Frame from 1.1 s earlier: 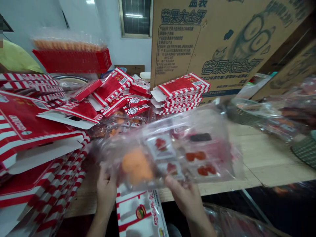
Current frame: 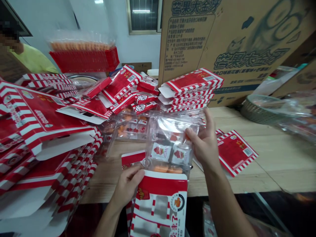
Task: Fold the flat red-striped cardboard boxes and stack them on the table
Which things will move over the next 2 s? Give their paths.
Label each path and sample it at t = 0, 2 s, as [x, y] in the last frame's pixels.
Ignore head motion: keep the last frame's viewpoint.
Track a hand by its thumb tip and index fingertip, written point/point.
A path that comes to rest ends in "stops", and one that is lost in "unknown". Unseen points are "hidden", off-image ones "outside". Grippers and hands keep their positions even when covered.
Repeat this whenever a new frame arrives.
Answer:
red-striped cardboard box: [158, 204] [144, 188]
left hand: [143, 170]/[138, 181] [136, 166]/[135, 160]

